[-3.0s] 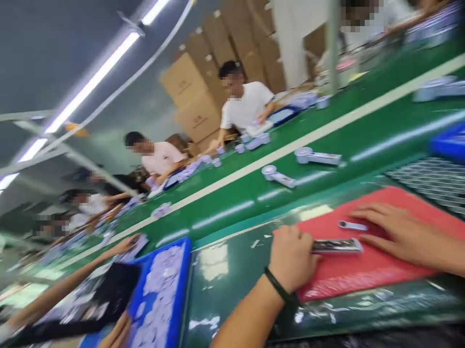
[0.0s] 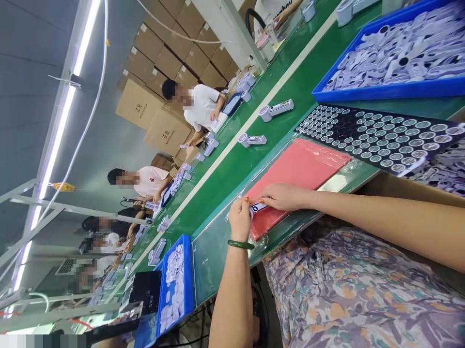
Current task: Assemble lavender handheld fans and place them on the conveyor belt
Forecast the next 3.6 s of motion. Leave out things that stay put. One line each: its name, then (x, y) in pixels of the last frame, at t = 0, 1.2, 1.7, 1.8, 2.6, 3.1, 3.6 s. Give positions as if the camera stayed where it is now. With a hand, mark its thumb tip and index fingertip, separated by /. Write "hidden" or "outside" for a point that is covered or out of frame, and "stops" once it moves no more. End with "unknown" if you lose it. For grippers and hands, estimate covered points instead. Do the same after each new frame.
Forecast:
left hand: (248, 198)/(255, 202) (255, 210)/(257, 208) (255, 210)/(259, 211) (255, 209)/(258, 210) (256, 210)/(256, 209) (255, 211)/(258, 210) (249, 207)/(250, 197)

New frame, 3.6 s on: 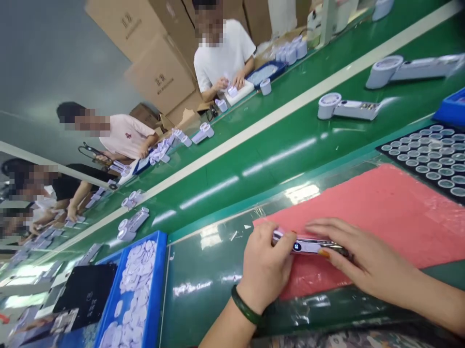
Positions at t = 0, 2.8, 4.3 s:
lavender handheld fan: (302, 246) (294, 125) (294, 125)
lavender handheld fan: hidden (230, 206) (300, 235)
lavender fan handle cover: hidden (340, 173) (305, 232)
left hand: (285, 242)/(293, 228) (213, 211)/(227, 197) (300, 240)/(304, 235)
right hand: (323, 247)/(306, 230) (328, 175)/(325, 174) (310, 232)/(307, 232)

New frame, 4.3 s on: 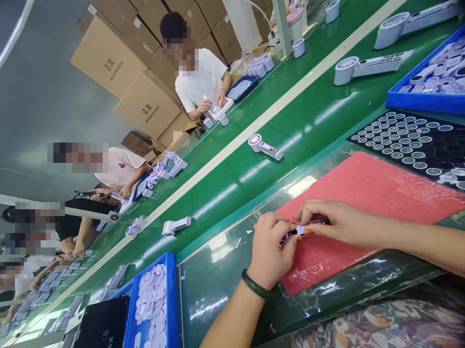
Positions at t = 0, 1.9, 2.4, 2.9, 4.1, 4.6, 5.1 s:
lavender handheld fan: (294, 233) (261, 148) stops
lavender handheld fan: hidden hidden hidden (306, 212) (305, 194) (302, 225) (291, 231)
lavender fan handle cover: hidden hidden hidden hidden (351, 184) (317, 206) (299, 227)
right hand: (304, 228)/(303, 228) (461, 83)/(459, 82) (457, 68)/(455, 64) (459, 64)/(440, 72) (353, 184)/(344, 175) (326, 206)/(316, 205) (303, 221)/(301, 226)

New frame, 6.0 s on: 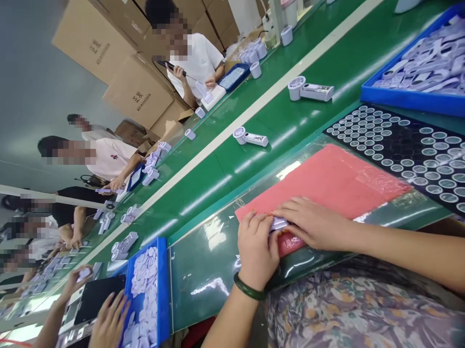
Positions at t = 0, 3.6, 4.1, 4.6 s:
lavender handheld fan: (278, 225) (237, 146) stops
right hand: (285, 226)/(273, 218) (443, 63)/(438, 59) (463, 58)/(437, 65) (325, 186)/(317, 187)

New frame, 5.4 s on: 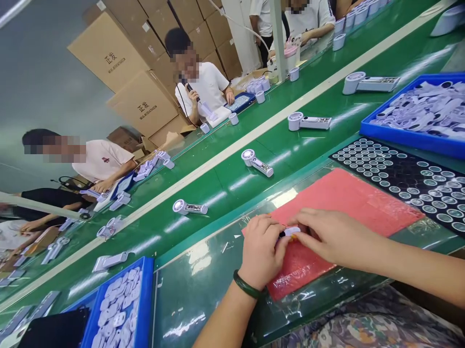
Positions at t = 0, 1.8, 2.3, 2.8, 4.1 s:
lavender handheld fan: (285, 235) (231, 165) stops
lavender handheld fan: (189, 207) (206, 189) (217, 189) (300, 232) (308, 250)
lavender fan handle cover: hidden hidden (358, 163) (325, 203) (295, 248)
left hand: (289, 236)/(288, 230) (213, 192)/(211, 178) (209, 200)/(210, 195) (275, 241)/(274, 230) (287, 261)/(292, 251)
right hand: (295, 230)/(293, 233) (412, 118)/(400, 119) (354, 164)/(349, 163) (332, 203)/(329, 203) (297, 253)/(283, 244)

